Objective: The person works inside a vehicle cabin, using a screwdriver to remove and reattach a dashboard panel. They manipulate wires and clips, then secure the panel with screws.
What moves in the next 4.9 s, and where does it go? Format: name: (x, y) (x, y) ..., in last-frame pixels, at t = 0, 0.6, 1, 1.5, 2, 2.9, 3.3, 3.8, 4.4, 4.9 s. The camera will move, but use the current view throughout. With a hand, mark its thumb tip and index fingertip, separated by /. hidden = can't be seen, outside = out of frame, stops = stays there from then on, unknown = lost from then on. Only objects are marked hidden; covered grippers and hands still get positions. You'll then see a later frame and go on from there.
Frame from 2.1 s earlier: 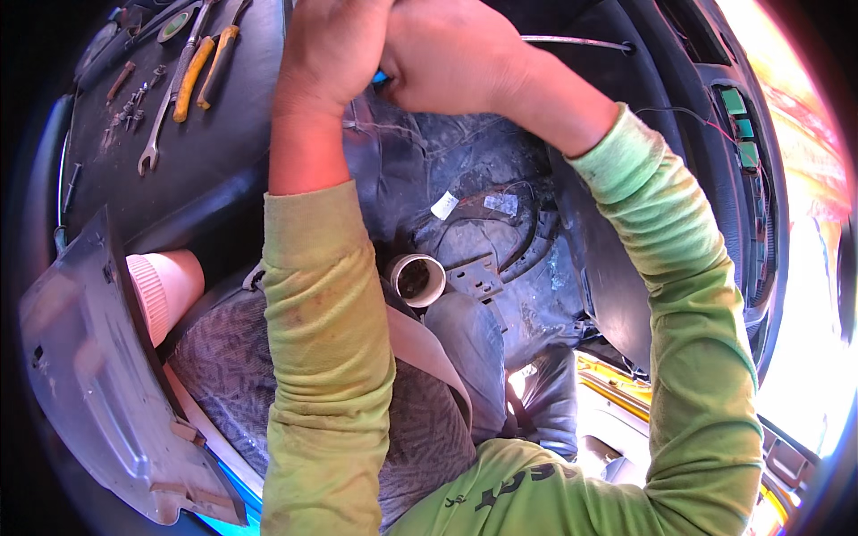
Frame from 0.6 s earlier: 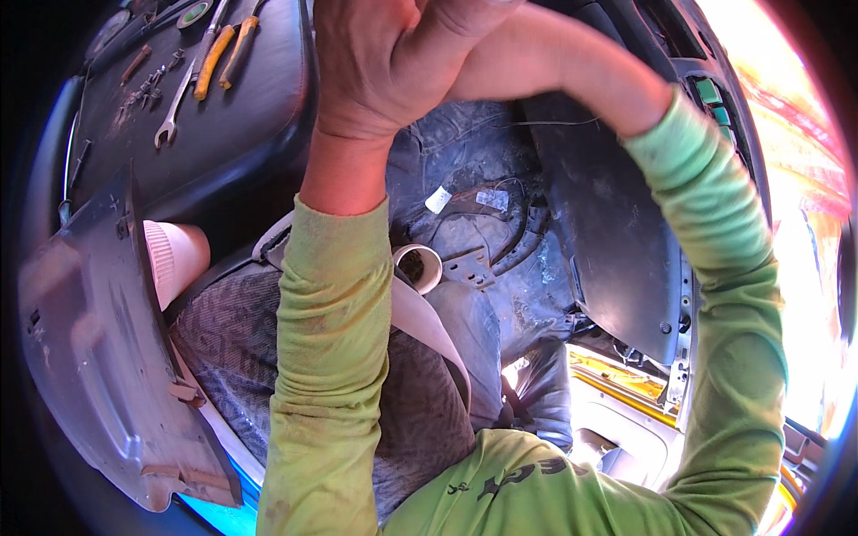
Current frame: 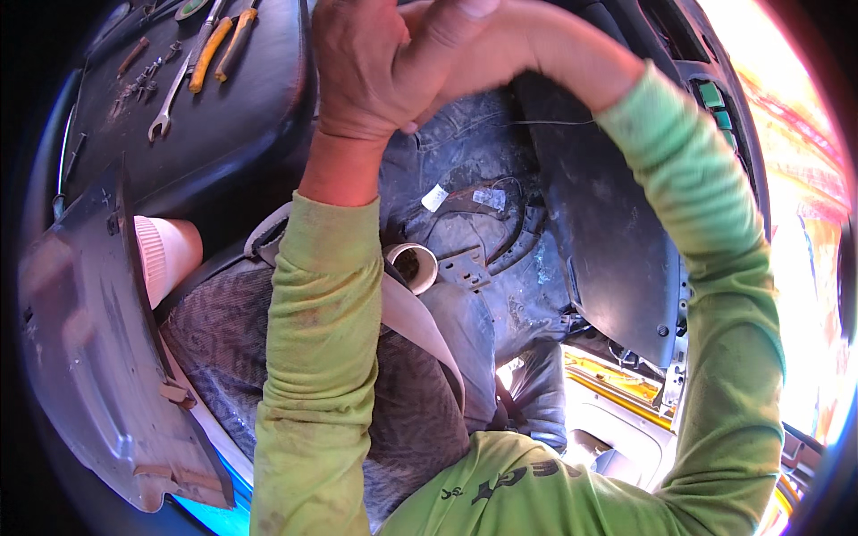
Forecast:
long screwdriver with blue and black handle: hidden hidden hidden hidden (505, 56) (426, 44) (401, 43) (491, 21) (500, 44) (507, 57)
left hand: (516, 28)/outside (490, 35)/outside (492, 20)/outside (506, 31)/outside (512, 45)/outside outside (293, 2)/outside outside outside/(417, 19) (366, 3)/(419, 11)
right hand: (389, 107)/(374, 96) (372, 114)/(337, 105) (404, 121)/(389, 101) (397, 111)/(374, 86) (394, 115)/(380, 87) (408, 117)/(384, 95) (423, 86)/(395, 58) (406, 40)/(392, 20) (403, 75)/(384, 42) (412, 102)/(409, 90)

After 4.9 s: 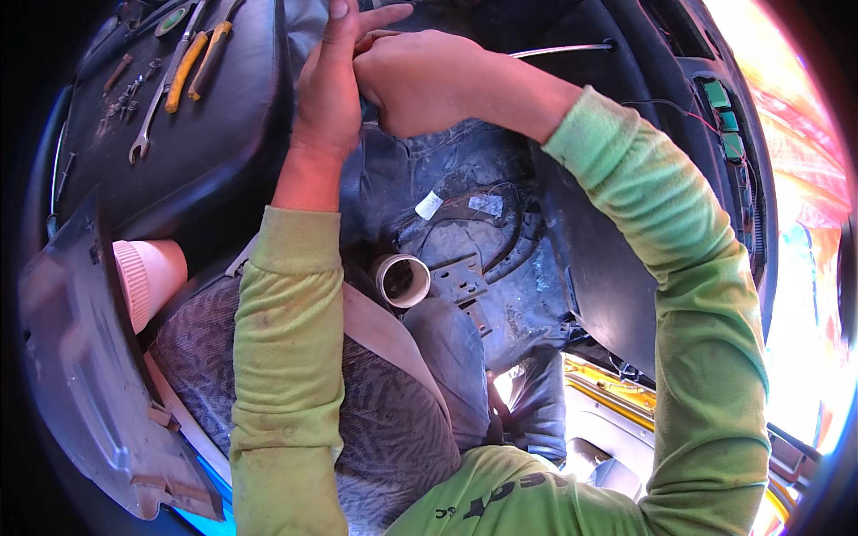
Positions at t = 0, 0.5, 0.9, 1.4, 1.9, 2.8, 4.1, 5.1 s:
long screwdriver with blue and black handle: (493, 58) (456, 73) (484, 55) (495, 85) (496, 86) (502, 100) (463, 108) (451, 109)
left hand: (335, 9)/(399, 13) (336, 10)/outside outside (337, 10)/(405, 29) (299, 30)/(358, 18) (503, 143)/(492, 112) (433, 152)/(440, 114) (425, 150)/(422, 107)
right hand: (394, 110)/(391, 97) (391, 123)/(390, 112) (389, 106)/(387, 89) (432, 152)/(426, 133) (411, 177)/(384, 155) (534, 248)/(549, 184) (577, 352)/(585, 347) (619, 358)/(601, 354)

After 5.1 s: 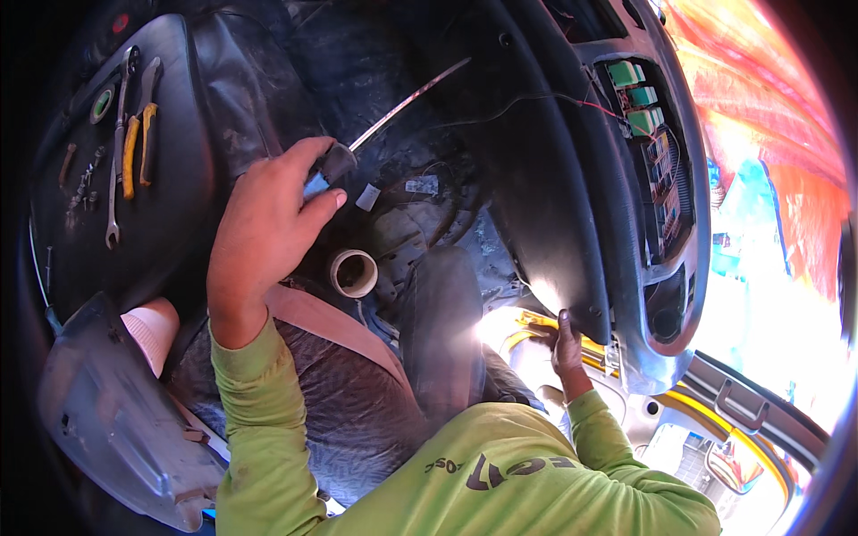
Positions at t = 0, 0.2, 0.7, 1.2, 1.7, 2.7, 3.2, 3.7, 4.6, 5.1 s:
long screwdriver with blue and black handle: (351, 149) (356, 138) (402, 129) (397, 134) (416, 138) (412, 127) (400, 110) (405, 117) (405, 120) (402, 123)
left hand: (335, 191)/(328, 151) (338, 182)/(337, 137) (390, 161)/(382, 125) (384, 165)/(386, 141) (401, 174)/(399, 157) (363, 165)/(375, 173) (281, 113)/(322, 107) (316, 174)/(331, 100) (259, 171)/(322, 136) (210, 183)/(283, 104)
right hand: (562, 313)/(548, 310) (516, 342)/(522, 326) (541, 287)/(563, 246) (455, 173)/(471, 137) (456, 88)/(445, 81) (413, 104)/(386, 107) (396, 179)/(391, 124) (372, 193)/(363, 187) (371, 198)/(358, 196) (357, 196)/(354, 186)

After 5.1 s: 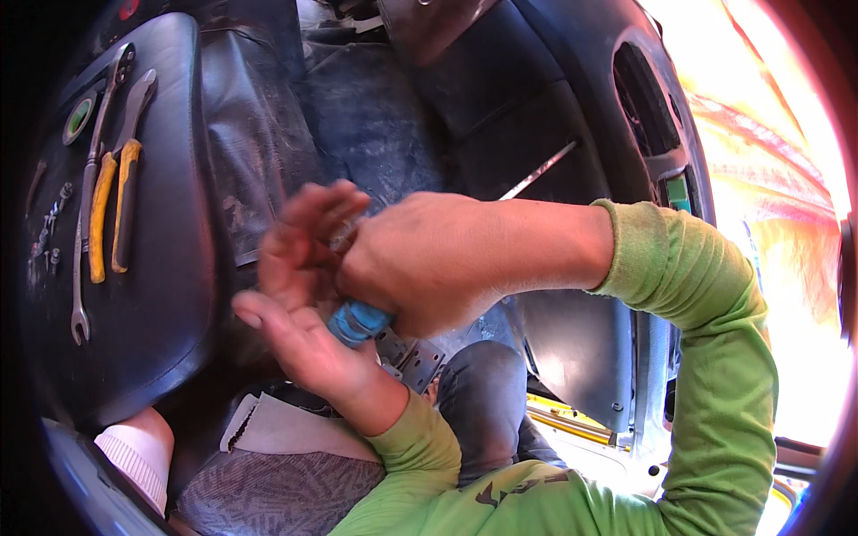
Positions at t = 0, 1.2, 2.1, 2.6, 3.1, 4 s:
long screwdriver with blue and black handle: (463, 230) (455, 234) (463, 248) (476, 222) (459, 223) (756, 413)
left hand: (225, 304)/(326, 187) (323, 274)/(374, 166) (249, 382)/(359, 248) (345, 268)/(380, 198) (299, 340)/(383, 260) (575, 171)/(558, 113)
right hand: (407, 318)/(399, 300) (390, 331)/(378, 290) (384, 325)/(367, 316) (407, 335)/(374, 319) (365, 324)/(353, 322) (815, 400)/(819, 384)

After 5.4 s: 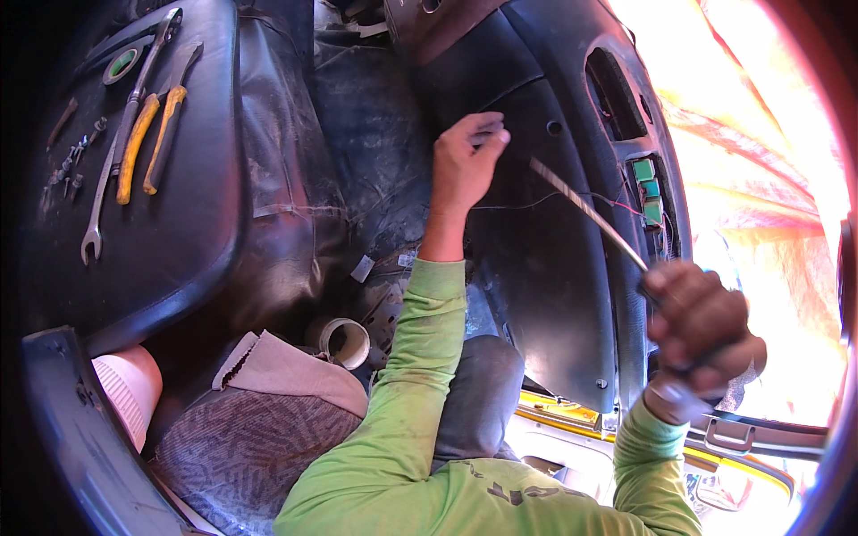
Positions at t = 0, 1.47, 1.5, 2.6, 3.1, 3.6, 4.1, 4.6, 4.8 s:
long screwdriver with blue and black handle: (641, 265) (440, 193) (439, 185) (442, 177) (442, 181) (442, 177) (445, 180) (439, 170) (437, 189)
left hand: (504, 133)/(498, 114) (257, 297)/(327, 181) (256, 330)/(322, 201) (304, 150)/(339, 122) (307, 171)/(341, 126) (257, 195)/(314, 115) (339, 258)/(306, 186) (352, 256)/(363, 215) (356, 295)/(355, 246)
right hand: (659, 405)/(687, 381) (366, 277)/(348, 240) (363, 275)/(344, 236) (352, 232)/(337, 207) (345, 230)/(339, 211) (369, 244)/(347, 206) (409, 222)/(397, 195) (410, 210)/(405, 178) (430, 219)/(423, 196)

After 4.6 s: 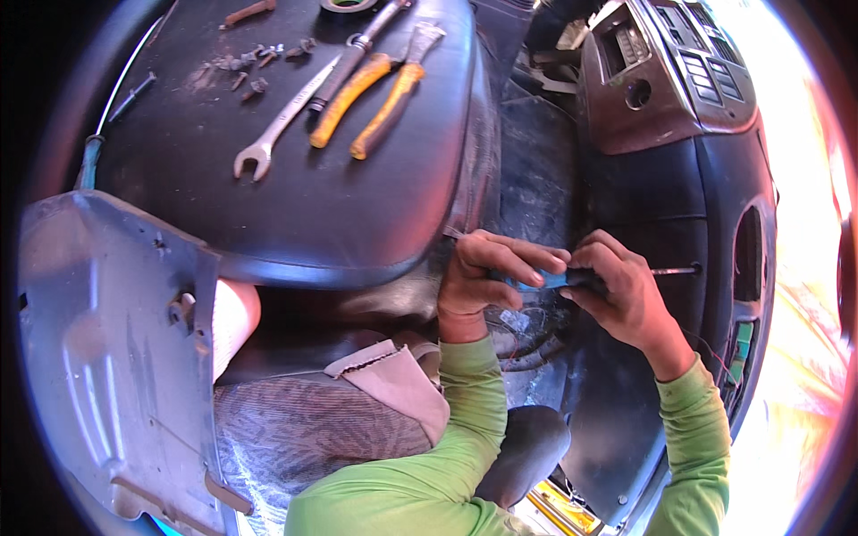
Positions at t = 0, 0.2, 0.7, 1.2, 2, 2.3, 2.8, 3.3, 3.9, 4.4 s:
long screwdriver with blue and black handle: (610, 275) (604, 290) (607, 282) (609, 277) (607, 299) (606, 293) (611, 292) (604, 292) (595, 283) (600, 271)
left hand: (508, 313)/(533, 282) (491, 346)/(524, 310) (526, 340)/(542, 273) (557, 318)/(555, 256) (517, 367)/(543, 316) (524, 372)/(546, 305) (529, 354)/(547, 296) (509, 352)/(528, 295) (509, 313)/(504, 269) (533, 268)/(530, 242)
right hand: (567, 294)/(577, 265) (582, 310)/(584, 287) (588, 308)/(588, 277) (573, 300)/(588, 263) (545, 330)/(530, 262) (551, 322)/(557, 276) (553, 333)/(561, 282) (554, 329)/(554, 279) (541, 303)/(552, 267) (538, 292)/(547, 258)

